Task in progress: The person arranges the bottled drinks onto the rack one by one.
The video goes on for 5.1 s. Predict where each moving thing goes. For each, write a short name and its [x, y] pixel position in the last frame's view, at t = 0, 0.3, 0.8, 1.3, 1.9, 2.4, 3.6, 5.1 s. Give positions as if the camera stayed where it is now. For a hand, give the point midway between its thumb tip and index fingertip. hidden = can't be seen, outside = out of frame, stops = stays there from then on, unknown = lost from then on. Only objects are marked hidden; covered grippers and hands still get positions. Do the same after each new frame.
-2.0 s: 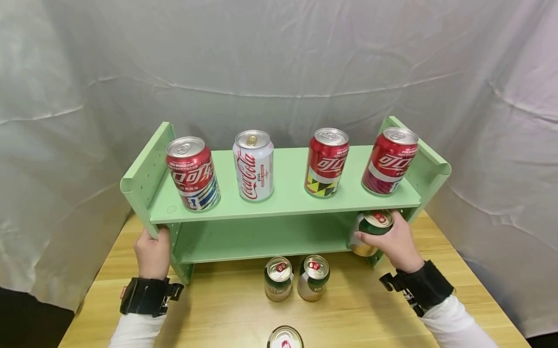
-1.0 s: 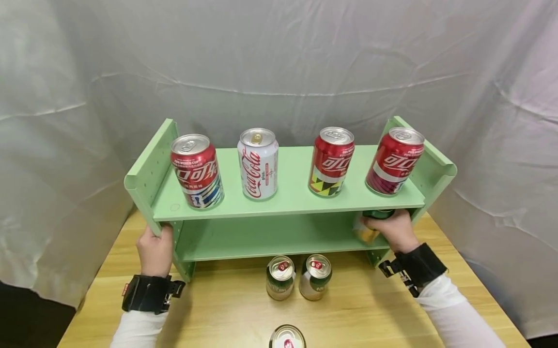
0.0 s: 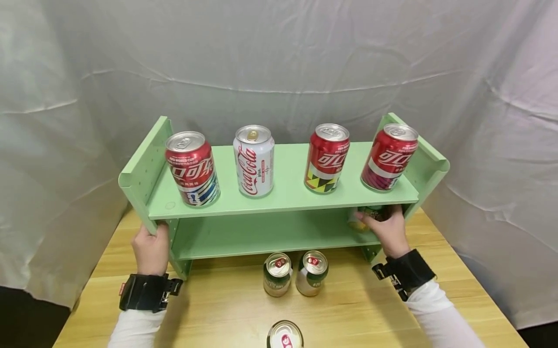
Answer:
right hand: [368, 201] [373, 207] [379, 219] [379, 233] [353, 248] [331, 256] [316, 267] [311, 274]

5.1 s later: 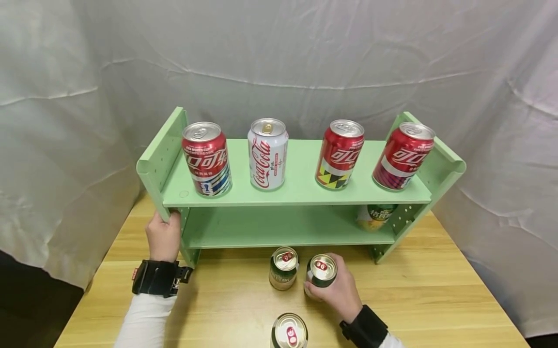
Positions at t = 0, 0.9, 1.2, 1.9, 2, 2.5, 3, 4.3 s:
green and gold drink can: [320, 276] [332, 262] [337, 245] [330, 228] [329, 227] [327, 223] stops
right hand: [318, 270] [330, 253] [337, 236] [327, 216] [326, 216] [324, 207] [323, 200] [337, 242]

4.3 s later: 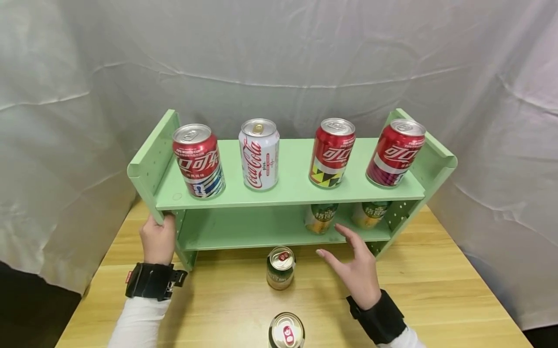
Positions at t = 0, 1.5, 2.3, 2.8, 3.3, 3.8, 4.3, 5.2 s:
green and gold drink can: [280, 268] [280, 268] [280, 266] [278, 266] [278, 267] [277, 271] [278, 265] [281, 236]
right hand: [333, 241] [295, 264] [278, 266] [274, 264] [274, 267] [272, 270] [273, 263] [277, 233]

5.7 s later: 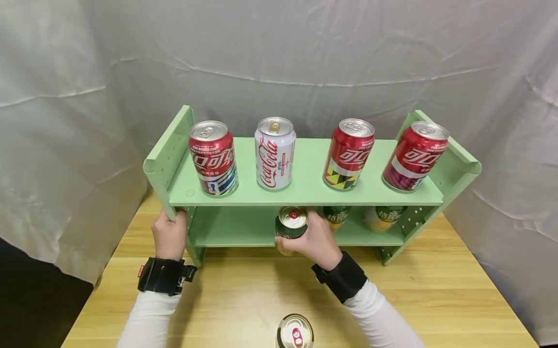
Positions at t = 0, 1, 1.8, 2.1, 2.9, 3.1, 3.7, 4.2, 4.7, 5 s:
right hand: [287, 225] [280, 203] [282, 201] [282, 202] [293, 212] [299, 221] [320, 254] [318, 285] [306, 311] [299, 321]

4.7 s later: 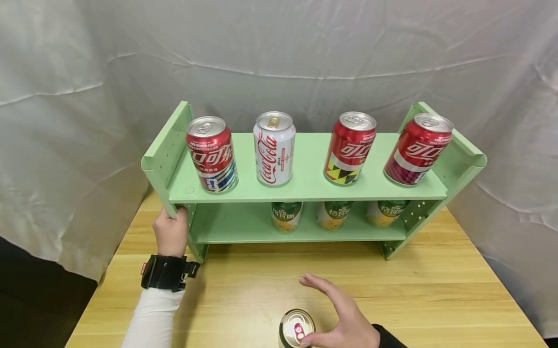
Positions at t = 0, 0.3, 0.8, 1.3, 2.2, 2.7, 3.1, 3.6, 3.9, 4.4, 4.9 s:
green and gold drink can: [296, 330] [296, 330] [296, 330] [298, 332] [297, 332] [296, 329] [287, 323] [275, 318] [270, 319] [258, 296] [246, 265]
right hand: [308, 307] [301, 317] [295, 326] [293, 326] [291, 328] [291, 326] [282, 319] [268, 315] [263, 314] [251, 296] [240, 265]

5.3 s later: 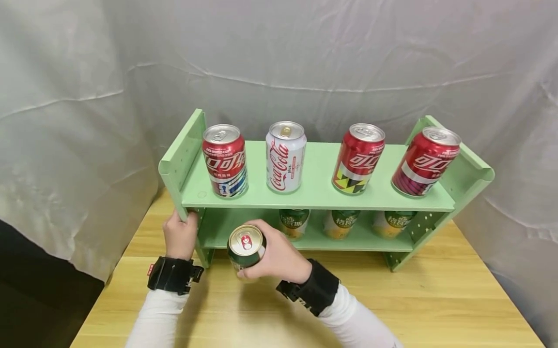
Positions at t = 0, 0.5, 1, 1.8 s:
green and gold drink can: [246, 249] [242, 235] [240, 230] [235, 226]
right hand: [242, 251] [239, 236] [238, 232] [231, 217]

